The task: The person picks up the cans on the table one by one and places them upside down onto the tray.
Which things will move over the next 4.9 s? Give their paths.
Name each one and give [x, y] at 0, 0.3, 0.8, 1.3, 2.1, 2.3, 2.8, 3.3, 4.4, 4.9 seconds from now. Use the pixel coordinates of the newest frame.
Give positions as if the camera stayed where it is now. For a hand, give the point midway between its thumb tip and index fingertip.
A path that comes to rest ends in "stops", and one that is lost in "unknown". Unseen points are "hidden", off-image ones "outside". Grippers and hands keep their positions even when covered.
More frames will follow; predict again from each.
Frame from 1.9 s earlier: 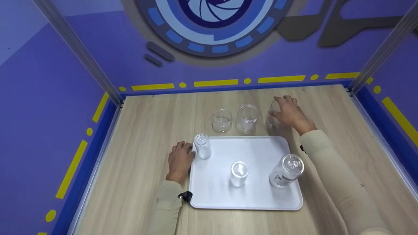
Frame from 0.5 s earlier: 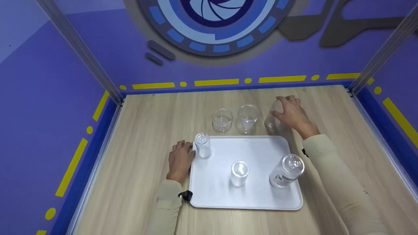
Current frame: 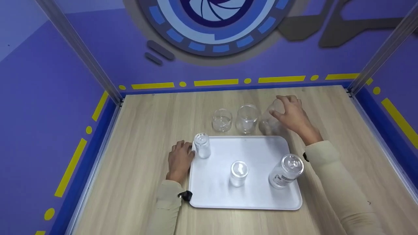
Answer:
tall clear plastic can: [272, 117] [273, 116] [279, 114] [281, 116] [279, 121] [279, 122] [276, 124] [272, 127] [265, 131] [264, 132]
left hand: [196, 150] [196, 150] [196, 150] [196, 150] [196, 150] [196, 150] [196, 150] [196, 150] [190, 136] [201, 132]
right hand: [276, 106] [280, 105] [287, 105] [293, 106] [296, 111] [296, 112] [295, 116] [291, 119] [286, 122] [284, 122]

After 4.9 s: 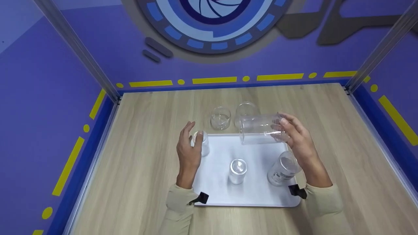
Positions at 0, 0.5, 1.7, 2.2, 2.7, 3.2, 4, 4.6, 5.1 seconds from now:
tall clear plastic can: [263, 129] [261, 130] [257, 131] [257, 132] [255, 132] [252, 131] [236, 127] [226, 130] [216, 134]
left hand: [200, 129] [222, 128] [240, 129] [242, 130] [240, 129] [237, 129] [221, 127] [215, 129] [210, 132]
right hand: [283, 120] [281, 121] [278, 124] [278, 124] [276, 124] [277, 124] [288, 121] [293, 121] [294, 122]

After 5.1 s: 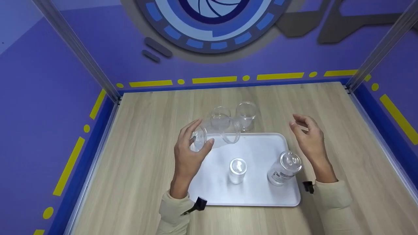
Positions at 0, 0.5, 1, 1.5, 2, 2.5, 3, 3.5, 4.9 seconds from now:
tall clear plastic can: [216, 133] [211, 137] [207, 143] [207, 146] [208, 152] [208, 156] [207, 158] [206, 160] [206, 164]
left hand: [210, 132] [206, 135] [205, 139] [206, 142] [209, 147] [211, 151] [211, 153] [210, 153] [211, 158]
right hand: [294, 121] [293, 123] [292, 126] [291, 131] [289, 136] [288, 139] [288, 142] [287, 145] [288, 147]

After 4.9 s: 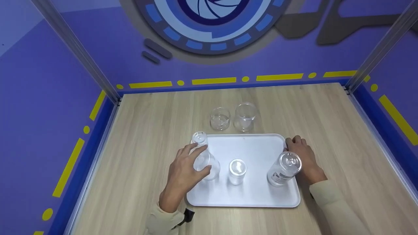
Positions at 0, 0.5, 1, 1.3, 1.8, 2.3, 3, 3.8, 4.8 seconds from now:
left hand: [210, 159] [209, 160] [210, 161] [210, 162] [210, 163] [212, 163] [214, 158] [221, 142] [226, 122]

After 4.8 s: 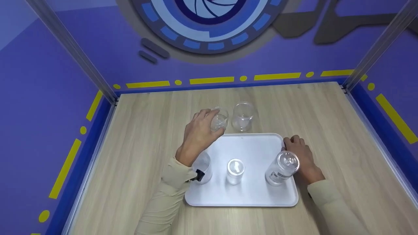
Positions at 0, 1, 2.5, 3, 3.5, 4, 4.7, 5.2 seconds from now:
left hand: [224, 122] [226, 111] [228, 107] [229, 109] [229, 110] [229, 112] [230, 115] [229, 117]

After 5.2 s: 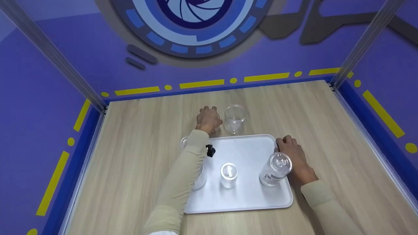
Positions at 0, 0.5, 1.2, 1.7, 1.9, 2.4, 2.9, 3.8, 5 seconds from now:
short clear plastic can: [210, 122] [211, 122] [210, 120] [211, 118] [211, 117] [210, 114] [210, 112] [211, 111] [213, 120]
left hand: [221, 120] [221, 119] [221, 118] [221, 114] [221, 113] [220, 110] [220, 107] [220, 104] [215, 113]

